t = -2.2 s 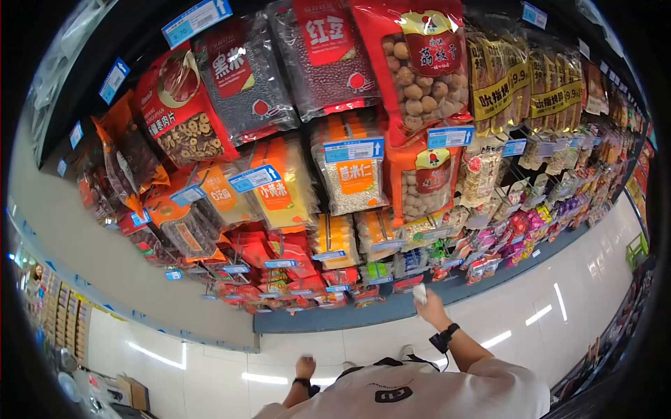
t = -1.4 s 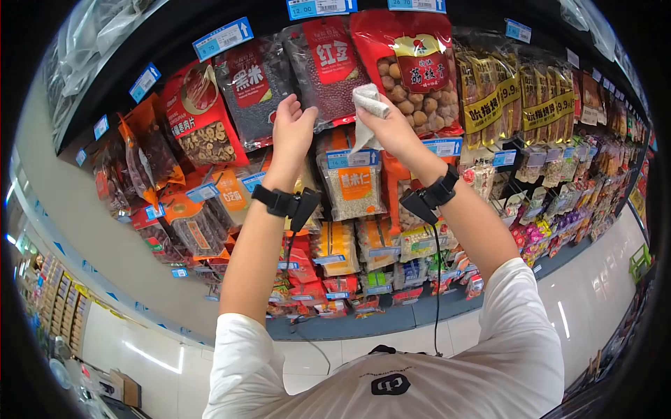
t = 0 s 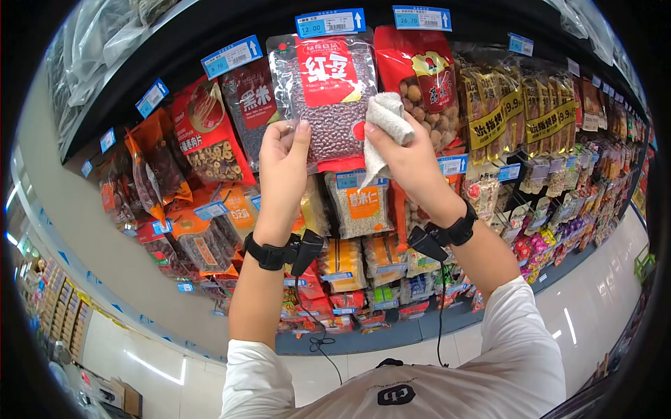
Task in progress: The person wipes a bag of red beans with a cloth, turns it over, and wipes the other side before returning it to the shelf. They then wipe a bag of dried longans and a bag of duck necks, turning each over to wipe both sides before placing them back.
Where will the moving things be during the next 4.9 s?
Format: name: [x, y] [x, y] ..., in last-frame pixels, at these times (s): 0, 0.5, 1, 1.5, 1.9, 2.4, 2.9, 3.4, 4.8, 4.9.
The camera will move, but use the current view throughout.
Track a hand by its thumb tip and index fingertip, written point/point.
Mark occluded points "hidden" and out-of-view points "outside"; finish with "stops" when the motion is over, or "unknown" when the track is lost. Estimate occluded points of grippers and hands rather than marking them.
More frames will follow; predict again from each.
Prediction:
white cloth: [386, 126] [391, 226] [366, 298] [342, 330] [338, 339] [336, 331] [344, 305] [361, 305] [381, 270] [391, 257]
bag of red beans: [326, 101] [334, 199] [331, 252] [317, 276] [317, 290] [324, 282] [337, 277] [355, 278] [367, 292] [372, 295]
left hand: [305, 123]/[305, 126] [336, 229]/[323, 204] [335, 280]/[327, 267] [318, 299]/[313, 285] [323, 318]/[319, 301] [325, 308]/[323, 291] [339, 299]/[335, 282] [355, 301]/[349, 284] [367, 316]/[359, 294] [369, 317]/[361, 296]
right hand: [368, 127]/[368, 114] [377, 228]/[379, 200] [375, 294]/[362, 270] [352, 325]/[335, 310] [349, 333]/[336, 314] [351, 326]/[336, 308] [358, 304]/[346, 283] [372, 298]/[363, 279] [387, 278]/[380, 257] [393, 271]/[388, 251]

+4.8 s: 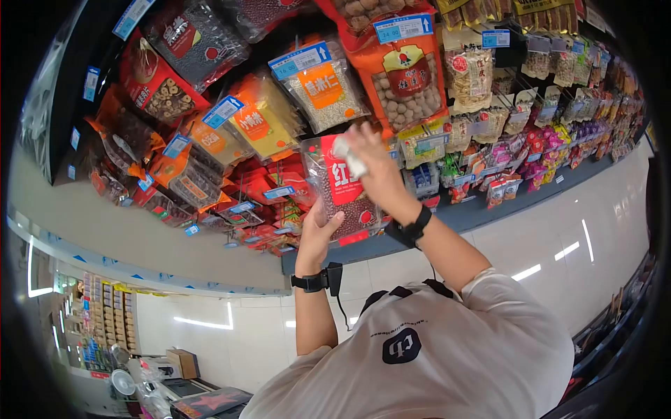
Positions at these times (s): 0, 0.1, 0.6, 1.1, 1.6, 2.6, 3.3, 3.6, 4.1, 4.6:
white cloth: [349, 157] [359, 141] [328, 178] [326, 165] [324, 212] [351, 201] [330, 224] [321, 225] [325, 209] [379, 190]
bag of red beans: [342, 186] [347, 189] [347, 185] [350, 190] [338, 175] [297, 177] [298, 180] [294, 177] [296, 180] [332, 174]
left hand: [344, 214]/[335, 190] [346, 215]/[337, 191] [350, 213]/[338, 190] [352, 213]/[339, 190] [342, 205]/[331, 186] [294, 193]/[311, 177] [301, 199]/[315, 183] [298, 199]/[311, 181] [275, 221]/[312, 182] [309, 202]/[300, 183]
right hand: [359, 167]/[344, 143] [366, 157]/[353, 134] [343, 180]/[322, 157] [344, 170]/[320, 142] [335, 203]/[312, 190] [346, 215]/[329, 199] [335, 219]/[315, 206] [331, 219]/[308, 202] [310, 233]/[320, 183] [359, 188]/[354, 170]

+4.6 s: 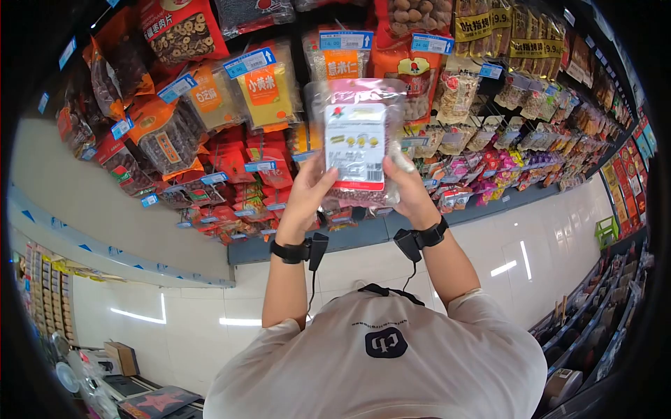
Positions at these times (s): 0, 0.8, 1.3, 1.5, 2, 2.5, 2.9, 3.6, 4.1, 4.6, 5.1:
white cloth: [399, 162] [381, 130] [361, 140] [342, 151] [360, 127] [344, 171] [341, 182] [344, 202] [341, 208] [343, 194] [321, 213]
bag of red beans: [356, 142] [361, 163] [356, 163] [362, 160] [359, 161] [347, 157] [340, 150] [314, 147] [312, 154] [313, 153] [319, 159]
left hand: [329, 166]/[315, 148] [359, 192]/[346, 162] [355, 193]/[342, 167] [353, 194]/[342, 167] [358, 195]/[346, 167] [346, 190]/[333, 167] [339, 184]/[328, 164] [319, 172]/[305, 152] [303, 172]/[303, 157] [292, 174]/[309, 157] [280, 187]/[307, 165]
right hand: [387, 156]/[375, 143] [380, 136]/[382, 112] [364, 145]/[364, 119] [353, 154]/[346, 124] [369, 142]/[360, 105] [349, 168]/[340, 147] [354, 175]/[341, 158] [355, 199]/[340, 186] [348, 205]/[334, 190] [340, 199]/[328, 183] [327, 205]/[313, 184]

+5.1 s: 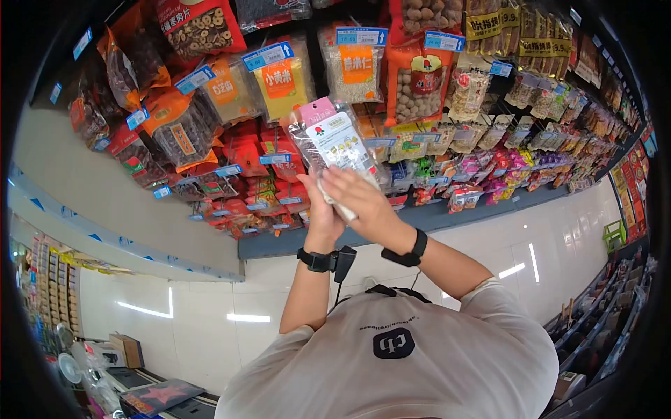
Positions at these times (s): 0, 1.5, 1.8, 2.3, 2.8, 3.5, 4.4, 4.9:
white cloth: [338, 201] [379, 128] [382, 131] [384, 146] [415, 136] [414, 19] outside outside
bag of red beans: [335, 150] [363, 162] [357, 163] [365, 141] [368, 132] [350, 21] outside outside
left hand: [298, 176]/[323, 156] [366, 192]/[346, 161] [361, 190]/[344, 161] [380, 175]/[351, 137] [341, 154]/[324, 130] [325, 36]/[315, 24] outside outside
right hand: [344, 194]/[331, 173] [373, 145]/[362, 126] [380, 144]/[373, 121] [375, 156]/[382, 136] [401, 132]/[386, 120] [400, 15]/[398, 10] outside outside

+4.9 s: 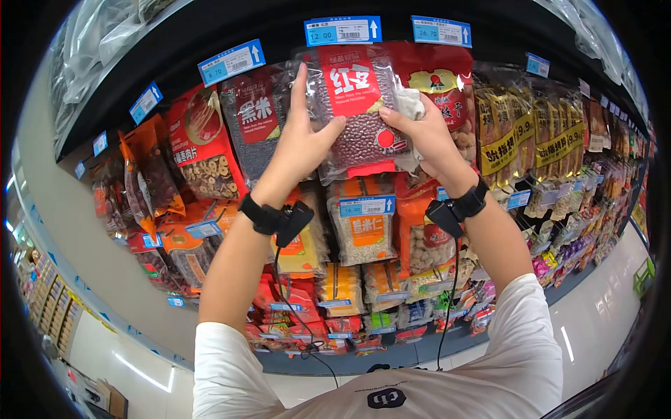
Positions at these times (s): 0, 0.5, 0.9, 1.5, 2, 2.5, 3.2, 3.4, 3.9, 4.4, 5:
white cloth: [409, 108] [406, 104] [403, 106] [409, 135] [472, 320] [485, 346] [495, 367] [491, 375] [515, 273] [516, 155] [477, 143]
red bag of dried longans (lychees): [440, 102] [440, 102] [440, 102] [440, 102] [440, 102] [440, 102] [440, 102] [440, 102] [440, 102] [440, 102] [461, 120]
left hand: [342, 114]/[300, 69] [350, 81]/[334, 50] [350, 86]/[333, 53] [354, 143]/[342, 100] [331, 349]/[332, 350] outside outside outside [359, 323]/[354, 319] [422, 166]/[409, 158] [416, 141]/[381, 138]
right hand: [384, 111]/[389, 95] [381, 107]/[386, 95] [378, 111]/[385, 99] [386, 142]/[409, 123] [462, 325]/[483, 307] outside/[480, 416] [492, 370]/[497, 366] [487, 381]/[496, 374] [510, 283]/[512, 273] [507, 163]/[508, 145] [467, 144]/[467, 130]

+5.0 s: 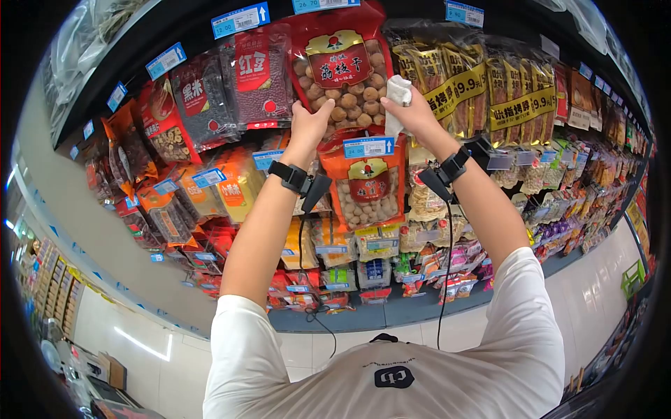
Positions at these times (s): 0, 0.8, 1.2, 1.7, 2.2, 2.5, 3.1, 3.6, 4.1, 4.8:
white cloth: [397, 98] [413, 76] [414, 80] [418, 99] [427, 124] [435, 183] [403, 272] [384, 318] [352, 350] [384, 318]
red bag of dried longans (lychees): [342, 75] [349, 61] [351, 67] [347, 78] [350, 86] [358, 132] [353, 245] [334, 293] [320, 318] [323, 310]
left hand: [328, 100]/[303, 100] [334, 77]/[319, 81] [330, 73]/[313, 80] [326, 85]/[305, 91] [325, 104]/[303, 103] [341, 169]/[320, 143] [352, 282]/[322, 263] [334, 319]/[311, 301] [315, 336]/[305, 320] [322, 321]/[319, 308]
right hand: [382, 99]/[390, 86] [399, 73]/[407, 60] [397, 74]/[404, 66] [401, 90]/[406, 81] [410, 114]/[417, 101] [418, 173]/[427, 155] [404, 277]/[409, 251] [360, 330]/[345, 318] [366, 355]/[344, 346] [387, 329]/[376, 325]

